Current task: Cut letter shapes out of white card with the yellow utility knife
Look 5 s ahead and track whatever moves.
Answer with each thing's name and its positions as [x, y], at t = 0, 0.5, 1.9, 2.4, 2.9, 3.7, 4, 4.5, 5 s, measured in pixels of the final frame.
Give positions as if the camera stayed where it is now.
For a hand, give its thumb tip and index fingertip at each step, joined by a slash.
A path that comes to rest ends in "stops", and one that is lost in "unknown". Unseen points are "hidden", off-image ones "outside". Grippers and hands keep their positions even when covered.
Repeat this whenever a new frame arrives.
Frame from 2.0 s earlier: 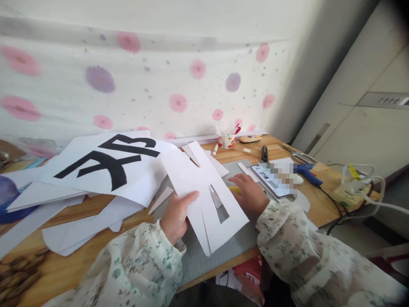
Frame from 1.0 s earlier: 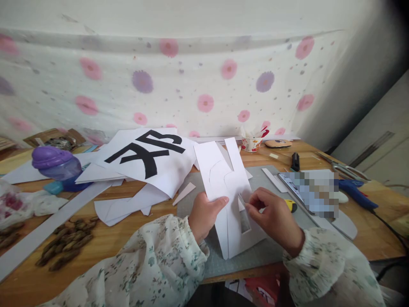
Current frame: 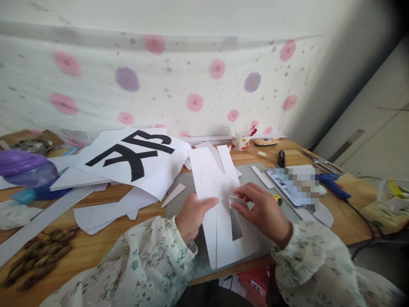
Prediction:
white card letter cutout: [219, 198] [218, 200] hidden [190, 175] [198, 186] [200, 201] [200, 202] [203, 203] [210, 218]
small tapered white card offcut: hidden hidden [220, 193] [219, 260] [239, 210] [241, 176] stops
tiny white paper sliver: [235, 201] [235, 198] [200, 215] hidden hidden hidden hidden hidden hidden
right hand: [234, 202]/[233, 197] [242, 194]/[241, 198] [225, 209]/[223, 208] [238, 254]/[228, 257] [256, 228]/[249, 230] [309, 187]/[302, 186] [314, 193]/[309, 195] [310, 194]/[305, 195] [285, 195]/[278, 185]

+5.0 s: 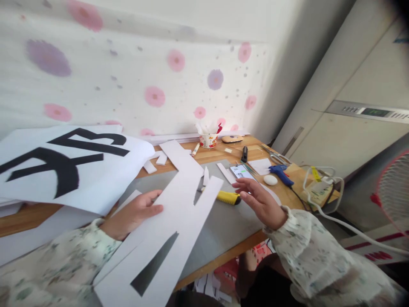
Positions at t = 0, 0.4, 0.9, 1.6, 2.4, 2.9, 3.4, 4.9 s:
white card letter cutout: [166, 229] [179, 243] [181, 218] [172, 228] [179, 228] [179, 228] [179, 228] [180, 220]
yellow utility knife: [226, 197] [226, 197] [226, 197] [214, 192] [214, 198] [214, 196] [219, 200] [219, 200]
left hand: [168, 206]/[172, 198] [168, 222]/[174, 202] [161, 230]/[168, 200] [165, 220]/[158, 221] [171, 231]/[164, 223] [169, 233]/[164, 226] [168, 232]/[168, 225] [169, 228]/[173, 224]
right hand: [240, 193]/[236, 183] [219, 204]/[220, 201] [205, 255]/[205, 248] [222, 207]/[216, 196] [220, 219]/[214, 203] [219, 223]/[212, 204] [204, 286]/[195, 271] [205, 271]/[198, 254]

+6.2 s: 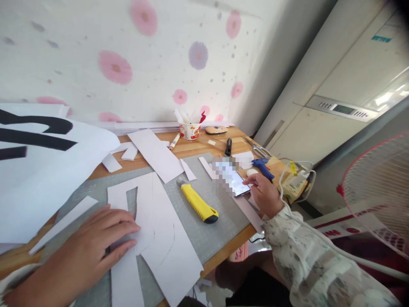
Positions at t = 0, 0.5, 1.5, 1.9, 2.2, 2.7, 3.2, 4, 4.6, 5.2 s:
left hand: [132, 242]/[138, 236] [132, 242]/[138, 235] [132, 239]/[137, 233] [133, 239]/[137, 231] [132, 236]/[139, 224] [131, 238]/[141, 223] [132, 237]/[141, 223] [132, 238]/[139, 227] stops

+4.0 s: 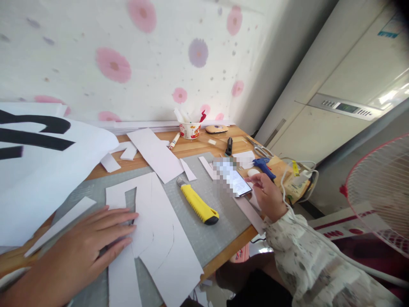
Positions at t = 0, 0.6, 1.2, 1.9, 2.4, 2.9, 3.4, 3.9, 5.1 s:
left hand: [130, 240]/[138, 228] [129, 240]/[138, 229] [130, 238]/[137, 230] [127, 230]/[132, 225] [115, 219]/[125, 219] [132, 238]/[135, 231] [142, 256]/[136, 239] [138, 259]/[141, 236] [82, 214]/[87, 198]
right hand: [254, 185]/[250, 180] [252, 187]/[248, 181] [247, 189]/[240, 181] [235, 181]/[231, 175] [164, 299]/[153, 281] outside/[146, 293] [187, 228]/[182, 214] [196, 215]/[188, 199] [166, 230]/[172, 209]

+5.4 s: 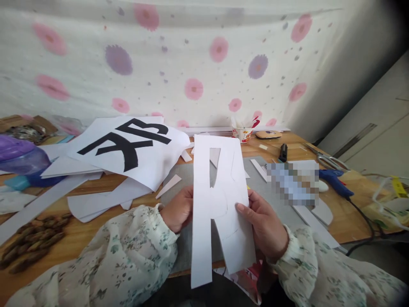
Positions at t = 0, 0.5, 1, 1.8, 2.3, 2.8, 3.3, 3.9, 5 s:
white card letter cutout: [220, 200] [217, 209] [218, 227] [220, 218] stops
yellow utility knife: [252, 194] [252, 194] [252, 194] [247, 191] [247, 190] [249, 190] [249, 196] [250, 205] [257, 190]
left hand: [216, 204]/[216, 198] [191, 172]/[202, 179] [194, 187]/[195, 175] [205, 207]/[210, 195] [209, 215]/[214, 196] [209, 217]/[211, 203] [213, 228]/[216, 215] [208, 229]/[217, 219] [210, 230]/[216, 220]
right hand: [236, 204]/[234, 192] [229, 204]/[228, 197] [232, 217]/[229, 197] [253, 193]/[250, 188] [235, 201]/[229, 192] [245, 194]/[240, 184] unknown

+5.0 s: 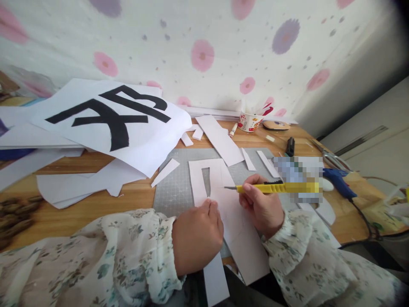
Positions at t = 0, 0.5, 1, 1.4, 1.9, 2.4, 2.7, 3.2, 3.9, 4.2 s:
yellow utility knife: [276, 188] [258, 193] [256, 197] [254, 200] [255, 203] [256, 208] [257, 212] [261, 213] [268, 222] [271, 227]
right hand: [243, 185]/[246, 187] [230, 192]/[228, 183] [228, 192]/[225, 186] [228, 194]/[223, 188] [228, 197]/[224, 191] [229, 200]/[224, 194] [229, 202]/[224, 195] [232, 203]/[227, 197] [240, 210]/[234, 203] [239, 213]/[234, 205]

